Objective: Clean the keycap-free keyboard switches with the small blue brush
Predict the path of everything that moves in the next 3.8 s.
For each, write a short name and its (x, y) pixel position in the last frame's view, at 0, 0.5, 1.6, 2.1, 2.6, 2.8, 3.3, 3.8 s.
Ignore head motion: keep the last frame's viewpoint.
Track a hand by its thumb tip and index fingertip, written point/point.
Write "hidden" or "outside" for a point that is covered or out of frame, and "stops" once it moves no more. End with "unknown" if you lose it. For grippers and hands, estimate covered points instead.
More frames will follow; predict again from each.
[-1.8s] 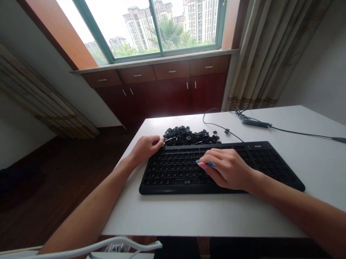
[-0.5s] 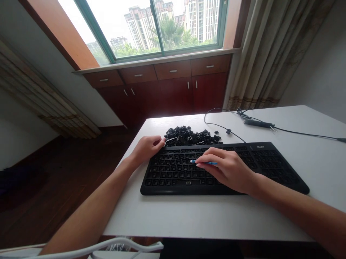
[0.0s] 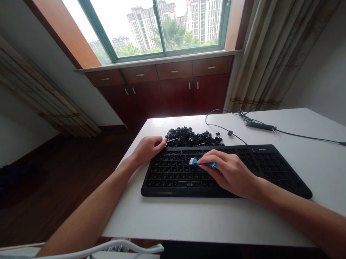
small blue brush: (204, 163) (206, 160) (209, 158) (206, 158) stops
right hand: (205, 168)/(200, 164) (209, 164)/(205, 163) (210, 163)/(207, 162) (207, 163)/(204, 160) (206, 164)/(202, 158) (208, 164)/(202, 159) (208, 164)/(201, 158) (208, 165)/(202, 163)

